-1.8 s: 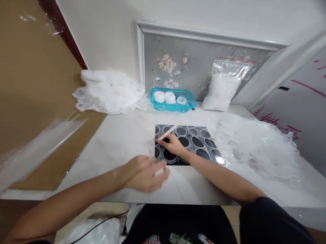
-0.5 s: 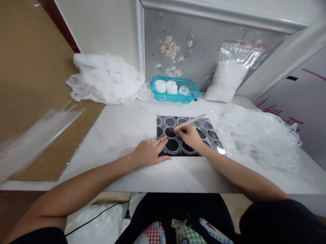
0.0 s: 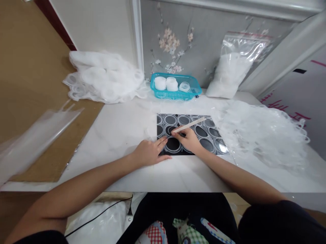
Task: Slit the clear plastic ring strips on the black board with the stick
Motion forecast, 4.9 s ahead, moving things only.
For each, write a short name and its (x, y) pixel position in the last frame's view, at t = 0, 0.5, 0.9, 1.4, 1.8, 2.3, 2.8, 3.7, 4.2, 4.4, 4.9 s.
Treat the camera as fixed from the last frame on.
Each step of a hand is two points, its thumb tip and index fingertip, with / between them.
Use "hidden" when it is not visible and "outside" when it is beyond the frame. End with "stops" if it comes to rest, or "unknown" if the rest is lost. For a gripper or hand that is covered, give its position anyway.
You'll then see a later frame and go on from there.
white stick cutter: (190, 125) (189, 128) (183, 132) (189, 129) (213, 95) (205, 112) (212, 116) (207, 117) (205, 118) (203, 118) (202, 118)
left hand: (170, 158)/(167, 140) (170, 157)/(167, 141) (170, 157)/(167, 140) (170, 157)/(168, 141) (169, 158)/(167, 141) (178, 128)/(173, 117) (178, 120)/(178, 122) (172, 106)/(173, 110) (178, 120)/(176, 102) (176, 120)/(173, 101) (174, 118)/(164, 102)
right hand: (172, 132)/(171, 134) (172, 134)/(170, 136) (172, 135)/(169, 136) (172, 135)/(169, 136) (195, 107)/(191, 108) (191, 113)/(189, 116) (195, 114)/(193, 116) (195, 118)/(191, 118) (192, 119)/(189, 119) (191, 119)/(188, 119) (188, 121)/(185, 120)

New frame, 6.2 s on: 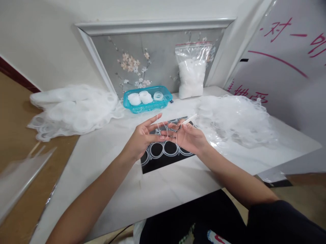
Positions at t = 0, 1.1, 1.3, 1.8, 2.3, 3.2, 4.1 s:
white stick cutter: (187, 121) (179, 130) (180, 130) (180, 131) (170, 139) (202, 128) (182, 147)
left hand: (166, 138)/(162, 115) (165, 159)/(152, 160) (172, 164)/(164, 151) (173, 167)/(165, 151) (175, 174)/(166, 152) (185, 161)/(178, 143) (186, 164)/(178, 143)
right hand: (183, 126)/(180, 126) (166, 138)/(166, 140) (166, 139)/(166, 141) (166, 141)/(165, 143) (174, 133)/(171, 133) (185, 132)/(183, 134) (182, 142)/(178, 140)

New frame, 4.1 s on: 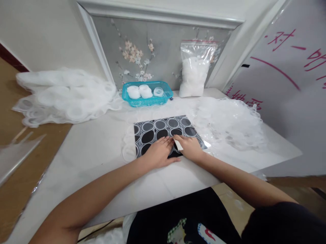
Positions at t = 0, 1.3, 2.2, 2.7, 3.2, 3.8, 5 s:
white stick cutter: (178, 144) (200, 126) (197, 128) (243, 95) (208, 92) (185, 85) (187, 83)
small bunch of clear rings: hidden hidden hidden (218, 111) (187, 122) (167, 133) (154, 125)
left hand: (181, 161)/(175, 141) (191, 153)/(185, 138) (191, 153)/(185, 137) (192, 156)/(186, 139) (182, 125)/(184, 109) (166, 126)/(164, 124) (157, 121)/(159, 110)
right hand: (178, 140)/(174, 138) (189, 130)/(187, 133) (189, 132)/(187, 133) (214, 104)/(210, 106) (188, 111)/(185, 114) (168, 119)/(165, 123) (166, 113)/(161, 114)

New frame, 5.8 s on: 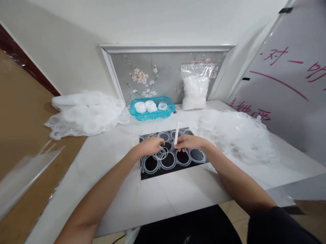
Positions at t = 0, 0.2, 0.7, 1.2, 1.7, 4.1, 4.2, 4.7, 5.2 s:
white stick cutter: (177, 134) (174, 138) (176, 144) stops
small bunch of clear rings: (161, 152) (162, 150) (166, 134) (151, 142) (150, 147) (167, 138) (167, 140) (164, 152) (165, 158)
left hand: (162, 148)/(165, 147) (162, 146)/(164, 146) (165, 130)/(165, 132) (148, 135)/(153, 135) (145, 145)/(146, 146) unknown
right hand: (172, 148)/(177, 148) (172, 146)/(178, 148) (168, 140)/(170, 136) (157, 151)/(156, 150) (161, 167)/(156, 164) (216, 138)/(158, 126) (213, 134)/(156, 126) (208, 135)/(159, 128) (202, 109)/(155, 125)

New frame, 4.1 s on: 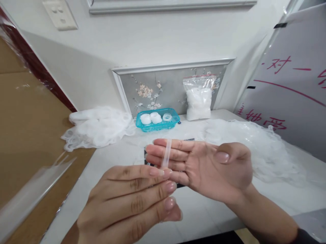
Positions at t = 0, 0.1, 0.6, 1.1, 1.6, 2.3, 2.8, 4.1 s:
small bunch of clear rings: (167, 156) (167, 157) (164, 170) (166, 175) (173, 186) (176, 186) (170, 135) (145, 123)
right hand: (212, 157)/(159, 144) (209, 153)/(156, 143) (206, 153)/(159, 146) (199, 127)/(156, 142) (208, 118)/(186, 165) (199, 160)/(211, 198) (172, 134)/(167, 123) (135, 116)/(136, 116)

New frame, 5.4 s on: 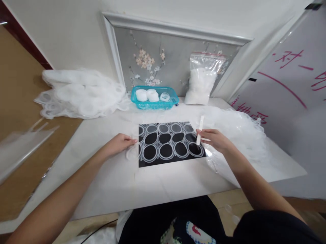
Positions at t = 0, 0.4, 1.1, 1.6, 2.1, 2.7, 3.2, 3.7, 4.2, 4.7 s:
white stick cutter: (200, 131) (201, 132) (215, 122) (215, 132) (212, 134) (224, 149) (211, 132) (209, 133) (216, 137) (161, 135)
left hand: (139, 141)/(129, 148) (143, 144)/(135, 142) (136, 140)/(131, 136) (134, 139)/(130, 135) (133, 138)/(130, 133) (141, 145)/(137, 139) (135, 141)/(136, 136) (136, 146)/(137, 136) (140, 157)/(139, 153) (152, 179)/(153, 177)
right hand: (197, 130)/(198, 135) (198, 132)/(202, 138) (216, 116)/(219, 122) (217, 125)/(216, 130) (213, 127)/(212, 132) (221, 147)/(214, 148) (208, 132)/(206, 137) (209, 123)/(208, 129) (211, 137)/(209, 144) (156, 145)/(157, 139)

